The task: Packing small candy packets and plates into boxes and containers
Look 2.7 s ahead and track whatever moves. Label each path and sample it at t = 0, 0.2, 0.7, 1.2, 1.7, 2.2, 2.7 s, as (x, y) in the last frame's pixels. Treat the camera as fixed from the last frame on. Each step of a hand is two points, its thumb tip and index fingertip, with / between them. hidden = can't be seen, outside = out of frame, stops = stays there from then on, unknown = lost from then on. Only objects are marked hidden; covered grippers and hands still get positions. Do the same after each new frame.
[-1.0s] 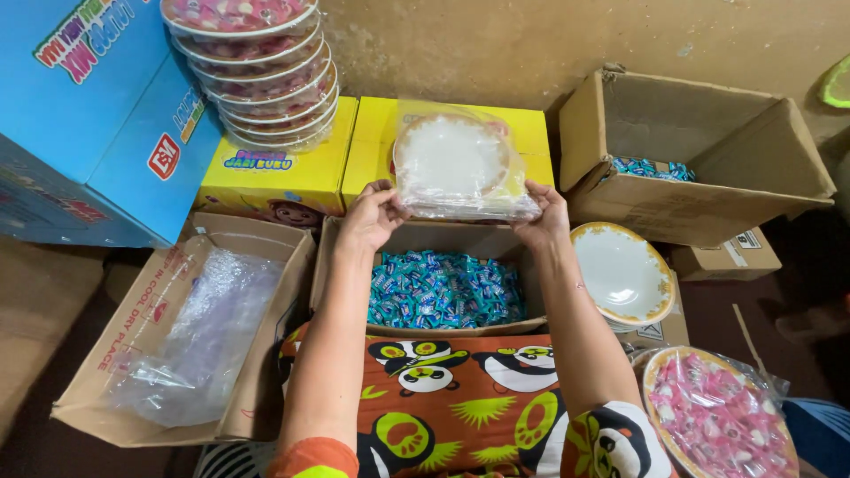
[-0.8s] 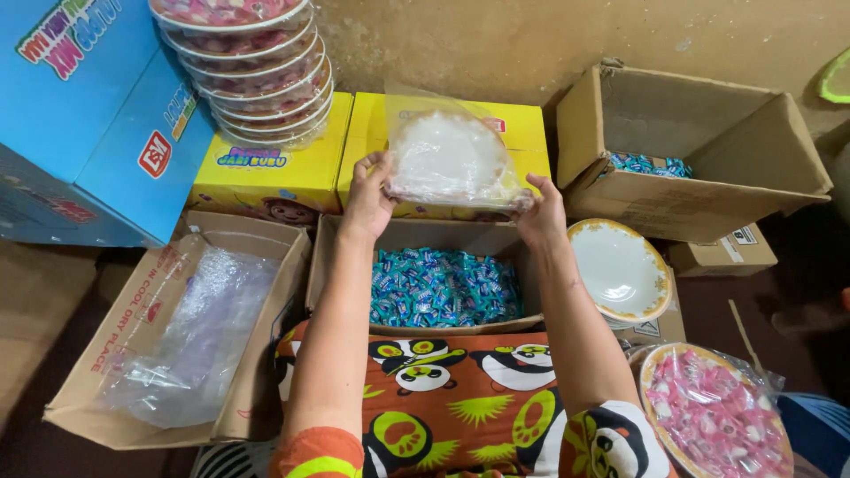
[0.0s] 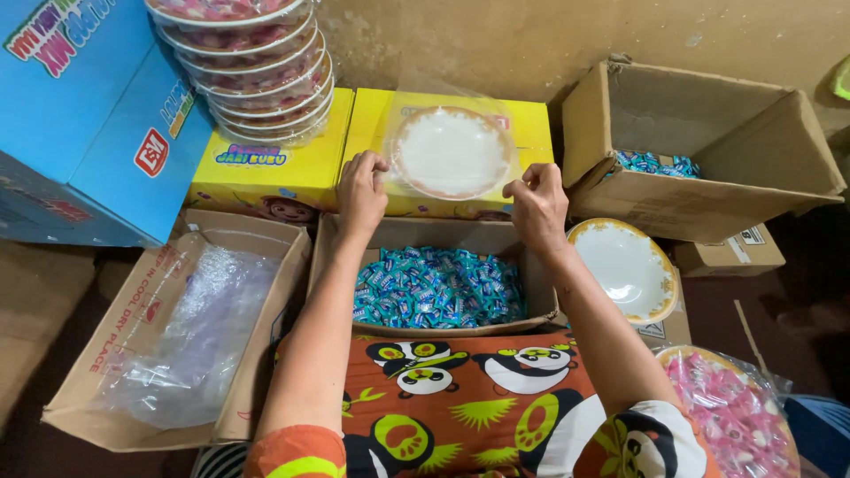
white plate with orange patterned rim: (452, 153) (452, 153) (452, 153) (451, 158) (516, 258) (458, 242) (459, 194)
clear plastic bag: (449, 143) (449, 142) (438, 140) (424, 134) (428, 146) (428, 152) (449, 149)
left hand: (377, 176)/(382, 172) (386, 180)/(399, 175) (374, 180)/(391, 164) (382, 171)/(383, 133) (376, 173)/(380, 136) (400, 197)/(403, 164) (398, 214)/(400, 191)
right hand: (522, 184)/(511, 198) (527, 184)/(508, 173) (509, 182)/(497, 177) (484, 186)/(490, 191) (565, 257)/(568, 231) (510, 222)/(509, 196) (511, 215)/(519, 209)

